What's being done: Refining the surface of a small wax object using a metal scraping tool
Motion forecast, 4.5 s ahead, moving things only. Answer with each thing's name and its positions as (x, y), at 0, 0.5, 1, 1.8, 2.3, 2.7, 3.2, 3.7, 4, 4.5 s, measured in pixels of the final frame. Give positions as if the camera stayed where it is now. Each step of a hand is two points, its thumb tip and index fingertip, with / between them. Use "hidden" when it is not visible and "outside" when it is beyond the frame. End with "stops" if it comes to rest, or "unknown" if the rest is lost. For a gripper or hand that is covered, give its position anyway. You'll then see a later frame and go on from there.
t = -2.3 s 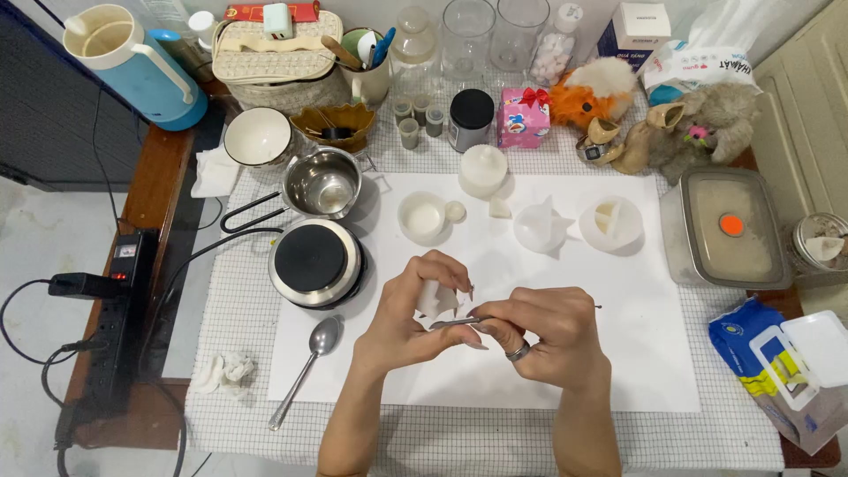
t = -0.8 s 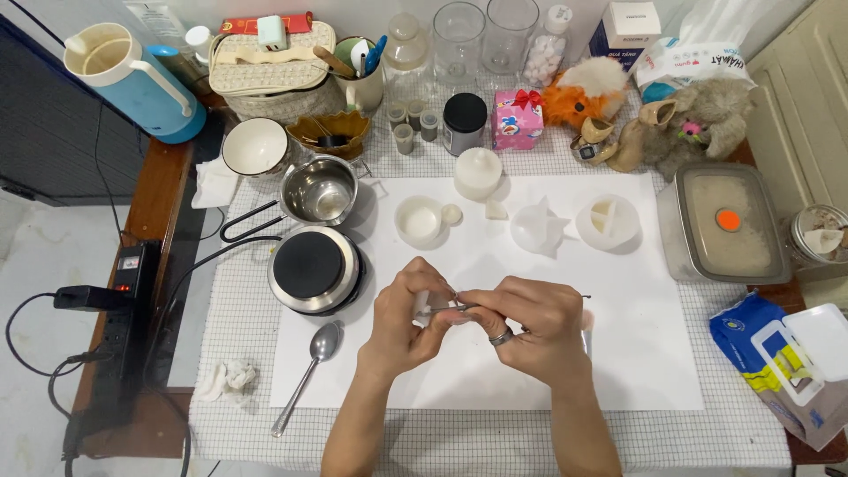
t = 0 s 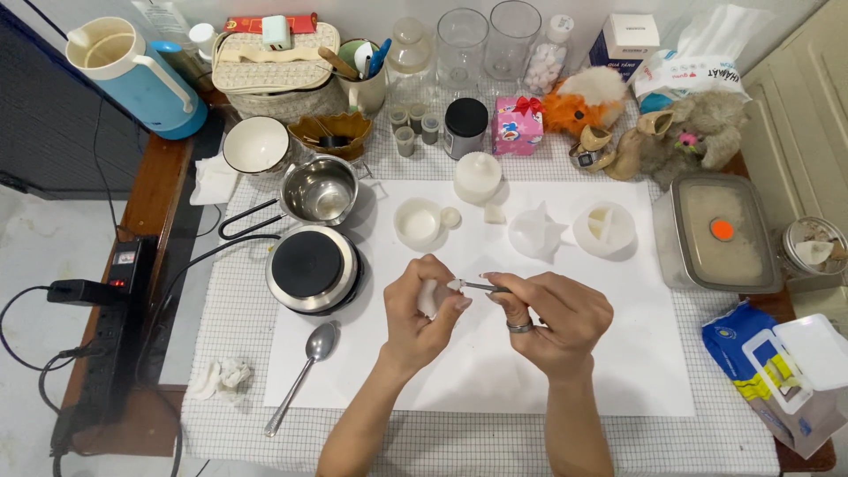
small white wax piece: (432, 297) (407, 295) (424, 304) (438, 308) (435, 314) (426, 314) (414, 315) (418, 307) (408, 315) (425, 312)
thin metal scraping tool: (485, 286) (502, 288) (498, 294) (465, 328) (469, 314) (464, 304) (465, 301) (475, 297) (456, 304) (479, 299)
left hand: (468, 293)/(450, 289) (445, 269)/(448, 274) (467, 284)/(467, 288) (481, 335)/(454, 295) (477, 320)/(459, 299) (465, 306)/(450, 301) (451, 292)/(442, 303) (454, 284)/(449, 303) (431, 290)/(440, 305) (456, 288)/(451, 304)
right hand: (495, 285)/(491, 279) (512, 284)/(513, 279) (508, 287)/(506, 284) (484, 321)/(475, 321) (484, 307)/(481, 313) (473, 298)/(470, 295) (467, 297)/(468, 287) (471, 291)/(474, 281) (455, 298)/(456, 290) (475, 295)/(480, 285)

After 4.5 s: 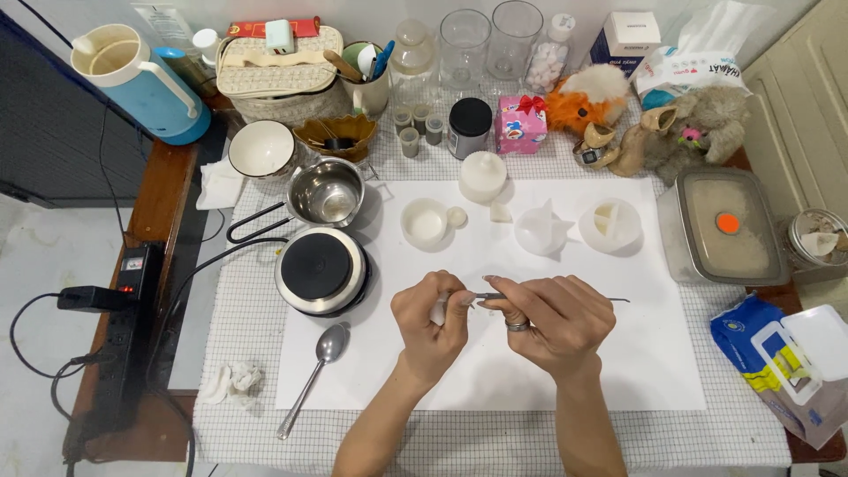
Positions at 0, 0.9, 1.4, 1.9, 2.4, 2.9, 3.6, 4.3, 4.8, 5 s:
small white wax piece: (439, 310) (434, 304) (446, 290) (444, 295) (430, 272) (425, 275) (426, 283) (413, 288) (415, 281) (416, 281)
thin metal scraping tool: (493, 295) (487, 288) (475, 298) (473, 289) (474, 302) (492, 276) (456, 311) (438, 314) (439, 303) (439, 302)
left hand: (469, 285)/(464, 302) (469, 278)/(459, 303) (427, 302)/(437, 236) (407, 299)/(445, 255) (397, 245)/(449, 248) (395, 244)/(451, 264) (397, 254)/(443, 271) (381, 280)/(440, 278) (371, 274)/(439, 267) (375, 272)/(439, 268)
right hand: (489, 292)/(493, 282) (485, 286)/(486, 277) (483, 294)/(457, 275) (485, 298)/(461, 278) (493, 312)/(464, 296) (507, 290)/(483, 256) (462, 315)/(453, 268) (453, 319)/(443, 279) (453, 302)/(433, 270) (450, 300)/(430, 267)

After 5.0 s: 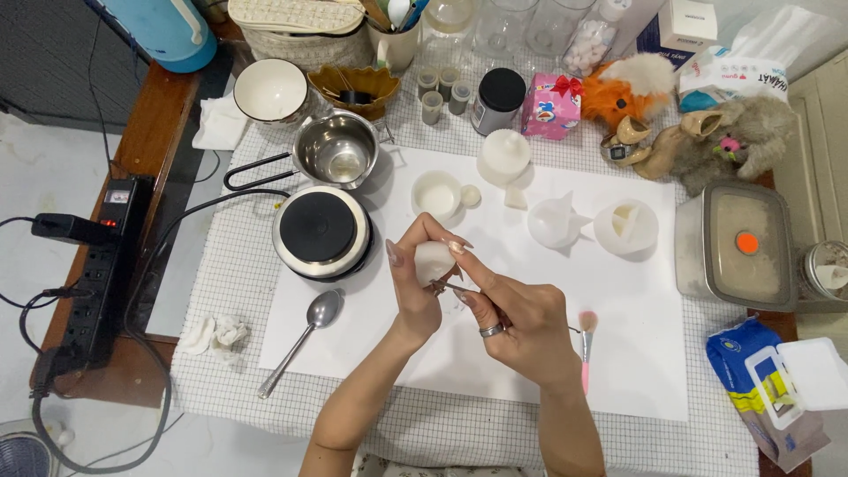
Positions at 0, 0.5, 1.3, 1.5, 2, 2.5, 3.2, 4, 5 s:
small white wax piece: (433, 262) (445, 267) (445, 257) (444, 257) (453, 259) (465, 265) (457, 260) stops
thin metal scraping tool: (457, 289) (479, 284) (471, 284) (474, 283) (470, 283) (490, 274) (476, 282) (472, 282) (480, 277)
left hand: (392, 248)/(458, 251) (402, 246)/(469, 257) (411, 231)/(461, 247) (406, 231)/(462, 245) (423, 239)/(471, 245) (443, 239)/(480, 258) (421, 231)/(471, 249) (415, 238)/(465, 254) (424, 238)/(471, 255)
right hand: (468, 289)/(453, 251) (494, 284)/(470, 257) (481, 284)/(464, 248) (483, 284)/(466, 248) (474, 287)/(468, 247) (499, 274)/(482, 253) (486, 282)/(472, 241) (482, 281)/(468, 249) (489, 277)/(472, 253)

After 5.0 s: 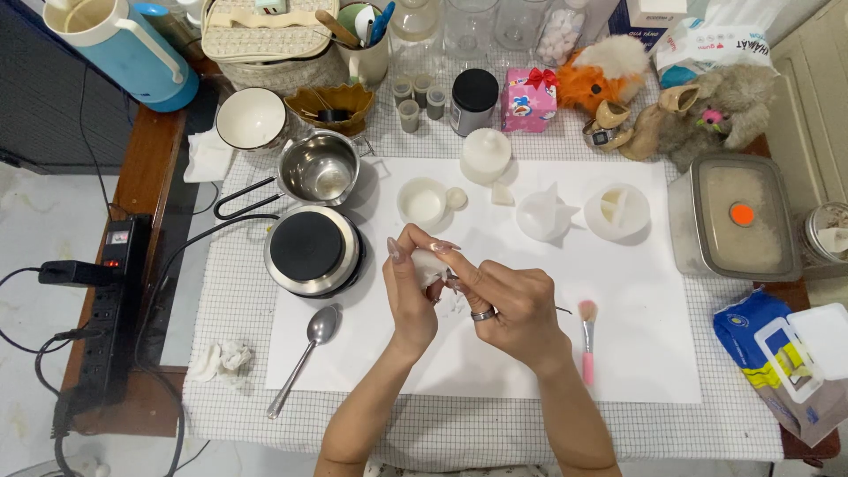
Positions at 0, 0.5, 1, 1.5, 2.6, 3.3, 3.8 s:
small white wax piece: (428, 266) (427, 267) (428, 266) (426, 263) (437, 256) (414, 256) (429, 265)
thin metal scraping tool: (453, 278) (452, 278) (452, 274) (465, 269) (450, 278) (477, 283) (464, 293)
left hand: (391, 246)/(444, 258) (391, 243)/(442, 256) (392, 239)/(441, 253) (389, 242)/(440, 249) (408, 267)/(445, 239) (375, 251)/(414, 222) (387, 254)/(434, 230)
right hand: (463, 277)/(441, 256) (463, 275)/(441, 256) (467, 273)/(443, 252) (475, 272)/(466, 222) (462, 277)/(452, 239) (486, 281)/(468, 262) (470, 291)/(465, 245)

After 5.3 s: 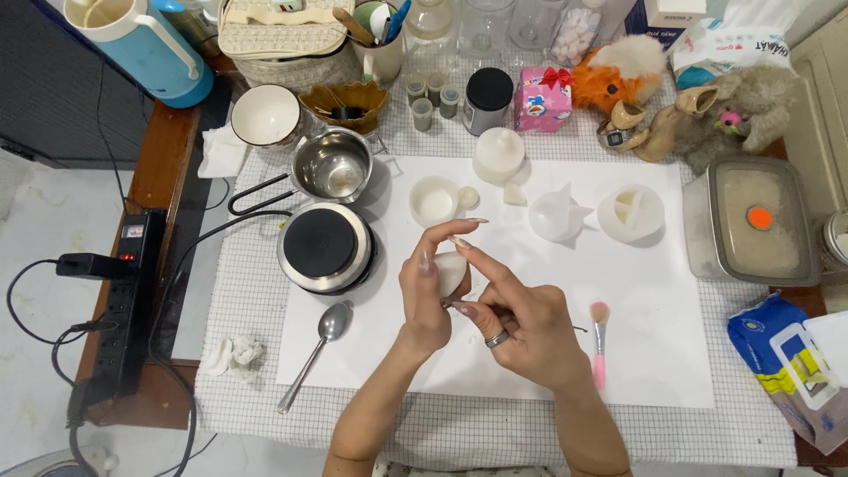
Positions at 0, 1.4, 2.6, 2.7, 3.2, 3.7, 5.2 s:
thin metal scraping tool: (457, 303) (482, 279) (451, 311) (452, 311) (461, 299) (469, 293) (469, 289)
left hand: (422, 261)/(474, 229) (436, 246)/(491, 244) (420, 261)/(470, 250) (420, 265)/(470, 251) (415, 261)/(469, 249) (412, 257)/(474, 250) (434, 239)/(474, 254)
right hand: (469, 302)/(462, 253) (497, 282)/(473, 263) (465, 312)/(470, 262) (465, 311)/(467, 263) (473, 298)/(462, 261) (480, 292)/(463, 263) (478, 290)/(478, 244)

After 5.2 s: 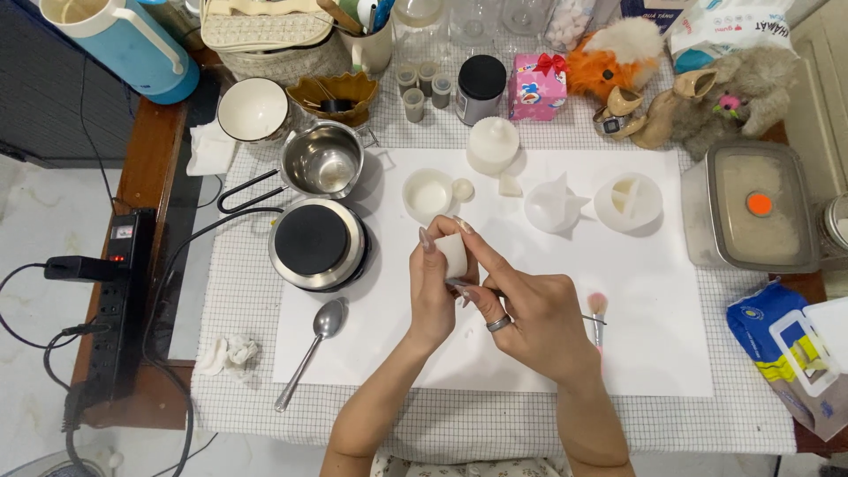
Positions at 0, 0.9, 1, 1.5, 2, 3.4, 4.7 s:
small white wax piece: (452, 256) (465, 268) (467, 267) (474, 271) (475, 270) (480, 273) (468, 273)
thin metal scraping tool: (462, 284) (469, 291) (475, 289) (479, 293) (481, 290) (496, 269) (483, 289)
left hand: (425, 234)/(467, 248) (443, 238)/(482, 257) (451, 235)/(487, 259) (461, 235)/(491, 265) (467, 237)/(487, 272) (473, 235)/(500, 274) (460, 234)/(480, 277)
right hand: (472, 284)/(471, 238) (484, 285)/(474, 245) (486, 283)/(476, 249) (492, 291)/(482, 245) (499, 288)/(482, 249) (510, 271)/(488, 253) (490, 284)/(475, 248)

